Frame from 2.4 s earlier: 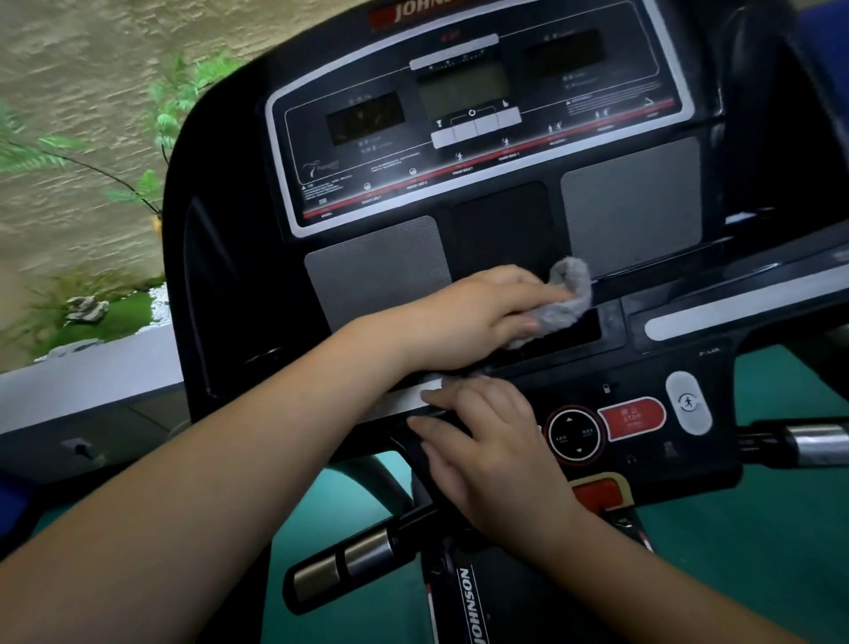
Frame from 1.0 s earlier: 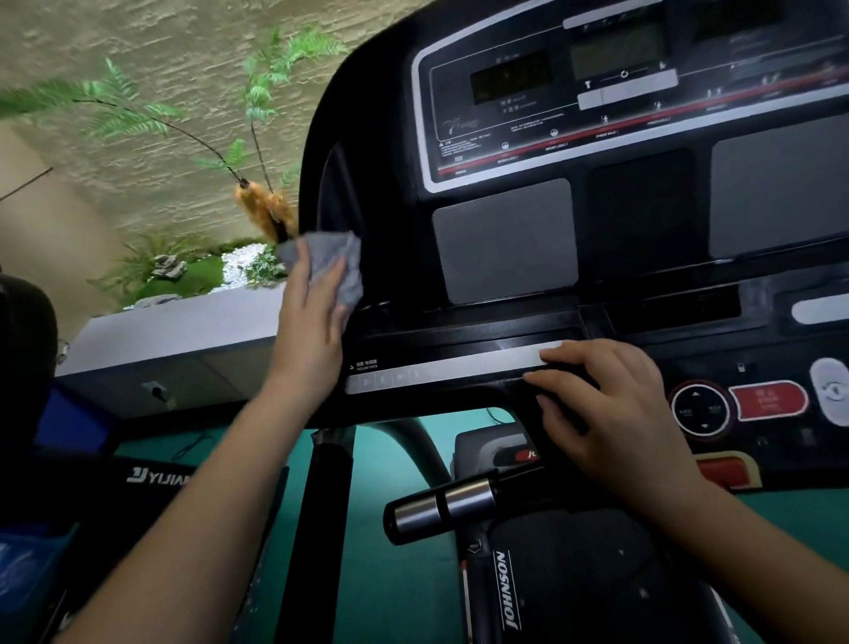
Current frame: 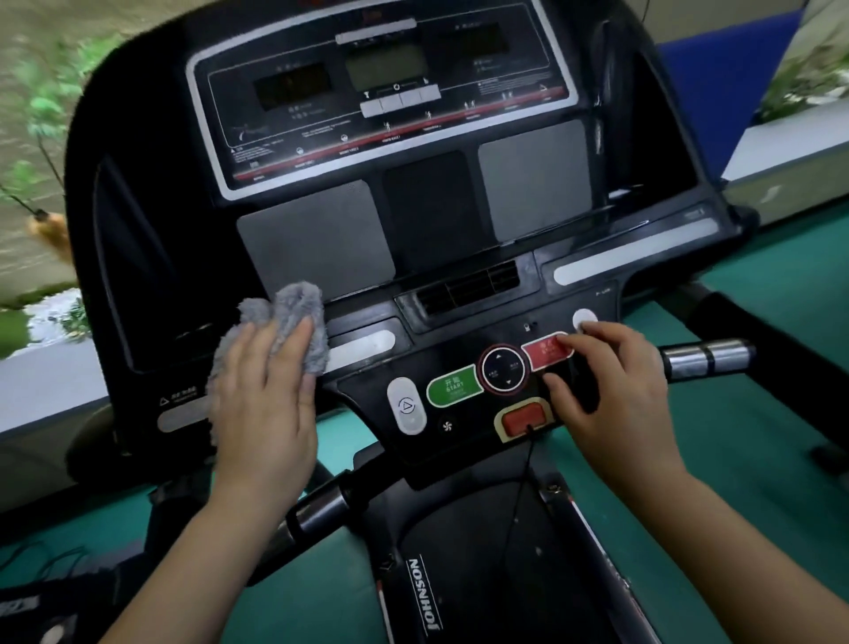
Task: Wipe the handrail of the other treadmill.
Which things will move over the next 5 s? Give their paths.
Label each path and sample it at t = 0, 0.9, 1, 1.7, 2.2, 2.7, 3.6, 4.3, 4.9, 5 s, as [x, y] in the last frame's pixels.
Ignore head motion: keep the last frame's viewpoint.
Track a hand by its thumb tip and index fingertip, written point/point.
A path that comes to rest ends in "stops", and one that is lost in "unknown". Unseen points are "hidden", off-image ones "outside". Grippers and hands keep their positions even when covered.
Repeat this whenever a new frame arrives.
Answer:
grey cleaning cloth: [276, 332] [525, 264] [446, 292] [505, 327] [477, 356] [567, 320] [498, 243] [533, 236] [597, 235] [594, 237]
left hand: [305, 367]/[296, 323] [532, 312]/[550, 249] [456, 332]/[464, 278] [546, 373]/[540, 306] [512, 400]/[509, 325] [458, 331]/[443, 284] [440, 328]/[404, 289] [436, 328]/[406, 291] [518, 260]/[498, 250] [516, 262]/[499, 249]
right hand: [549, 380]/[565, 339] [584, 402]/[570, 358] [586, 400]/[569, 358] [600, 408]/[597, 353] [601, 407]/[594, 358] [553, 385]/[531, 336] [495, 247]/[474, 242] [536, 265]/[509, 248] [597, 277]/[577, 257] [594, 284]/[572, 263]

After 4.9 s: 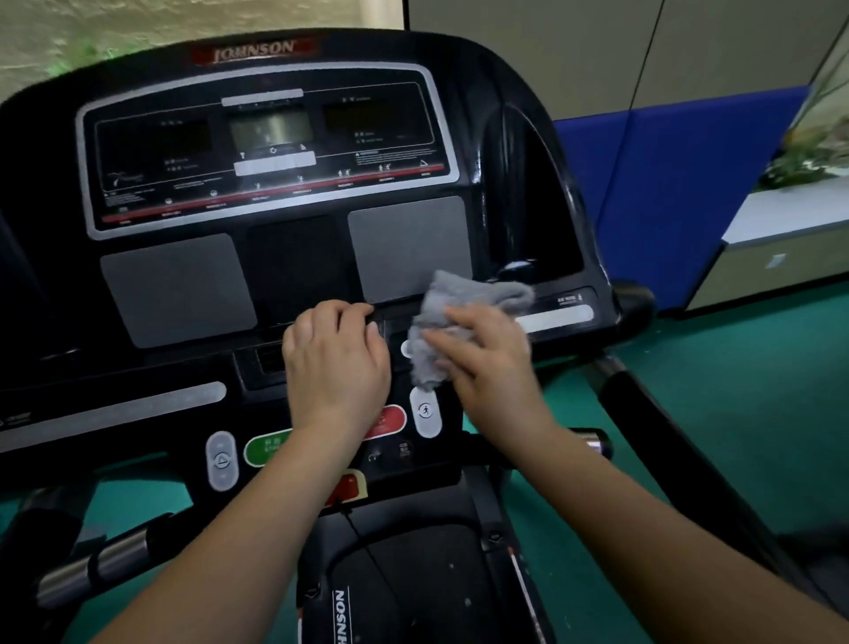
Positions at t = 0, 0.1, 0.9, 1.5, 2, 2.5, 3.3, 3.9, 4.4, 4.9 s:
grey cleaning cloth: [454, 312] [450, 314] [598, 274] [526, 135] [438, 58] [459, 154] [489, 119] [511, 239] [481, 166] [519, 193]
right hand: [447, 354]/[434, 331] [443, 360]/[426, 336] [589, 291]/[587, 265] [536, 150]/[530, 125] [446, 65]/[425, 43] [464, 174]/[453, 155] [503, 135]/[491, 114] [516, 245]/[504, 227] [482, 181]/[472, 157] [528, 209]/[520, 185]

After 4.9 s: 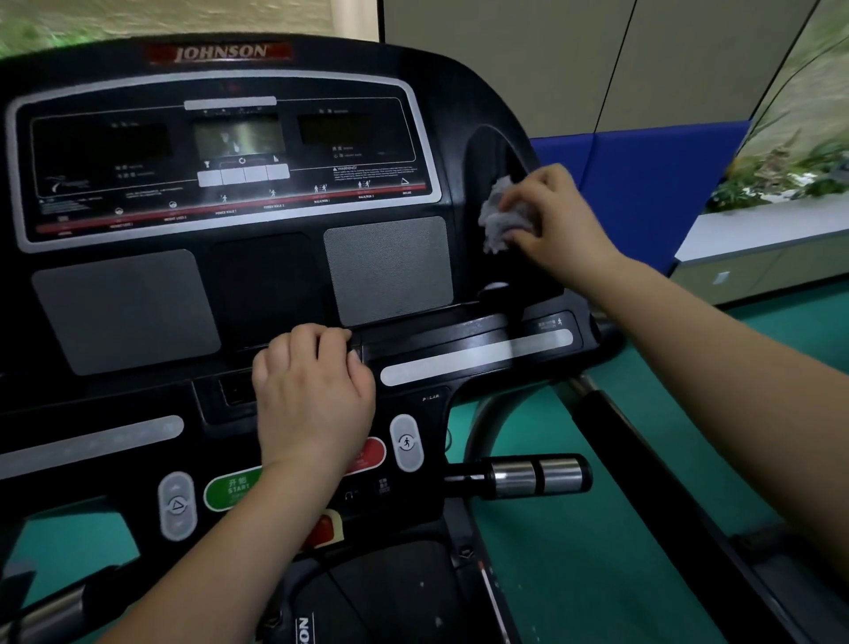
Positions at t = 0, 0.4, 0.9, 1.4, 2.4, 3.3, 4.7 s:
grey cleaning cloth: [501, 215] [489, 279] [492, 281] [494, 285] [396, 324] [491, 288] [516, 343]
right hand: [509, 232]/[502, 207] [500, 282]/[479, 280] [508, 281]/[483, 283] [514, 292]/[482, 297] [417, 321]/[378, 306] [498, 289]/[475, 287] [517, 389]/[497, 351]

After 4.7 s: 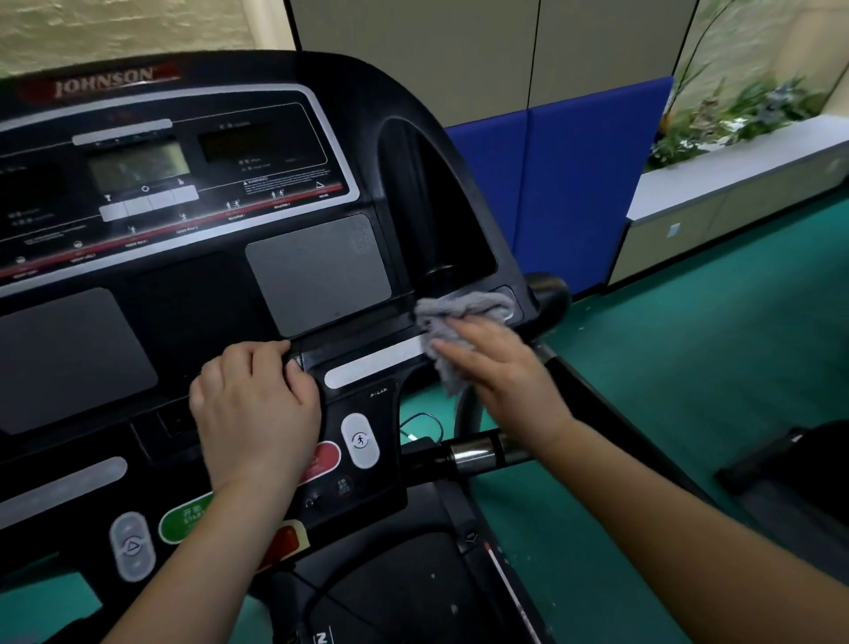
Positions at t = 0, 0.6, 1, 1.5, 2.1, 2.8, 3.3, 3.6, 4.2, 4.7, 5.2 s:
grey cleaning cloth: [458, 325] [507, 398] [443, 433] [559, 475] [435, 494] [486, 474] [429, 482] [429, 480] [436, 478] [443, 460] [535, 438]
right hand: [467, 369]/[439, 336] [520, 414]/[501, 383] [434, 483]/[411, 440] [555, 480]/[546, 463] [437, 483]/[438, 490] [487, 502]/[494, 478] [414, 467]/[417, 448] [409, 468]/[412, 440] [421, 486]/[420, 458] [443, 494]/[437, 437] [536, 474]/[533, 443]

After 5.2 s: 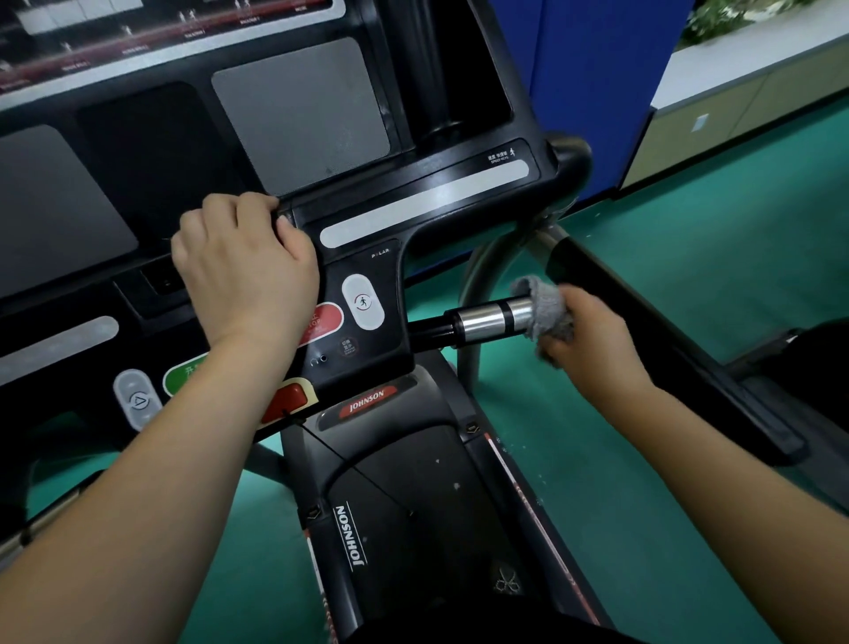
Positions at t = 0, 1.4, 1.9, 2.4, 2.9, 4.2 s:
grey cleaning cloth: [545, 311] [473, 362] [445, 376] [480, 367] [618, 369] [658, 328]
left hand: [277, 223]/[262, 207] [277, 221]/[263, 205] [276, 222]/[261, 205] [281, 222]/[276, 201] [517, 308]/[513, 282] [560, 291]/[536, 293]
right hand: [544, 346]/[543, 315] [477, 372]/[490, 344] [458, 394]/[432, 349] [501, 410]/[472, 331] [613, 398]/[634, 325] [661, 355]/[648, 327]

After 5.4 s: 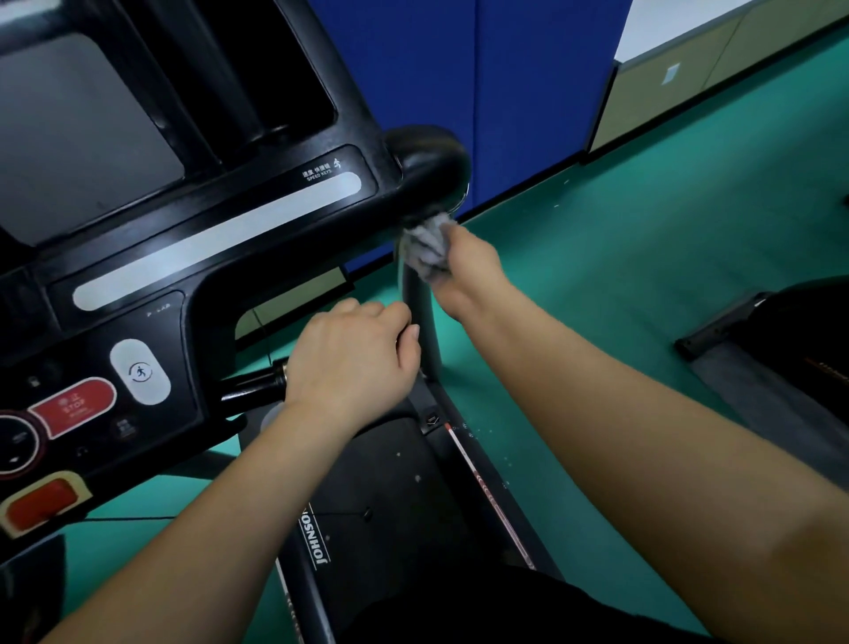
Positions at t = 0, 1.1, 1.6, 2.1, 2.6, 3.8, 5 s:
grey cleaning cloth: [427, 247] [456, 247] [506, 348] [434, 262] [430, 268] [600, 457] [642, 399]
left hand: [413, 326]/[393, 337] [411, 326]/[391, 339] [410, 322]/[393, 328] [409, 320]/[392, 320] [408, 317]/[390, 322] [410, 321]/[398, 318] [637, 449]/[634, 445]
right hand: [438, 237]/[438, 236] [470, 293]/[452, 270] [529, 379]/[517, 376] [448, 297]/[448, 293] [444, 305]/[460, 287] [613, 505]/[605, 488] [648, 370]/[610, 376]

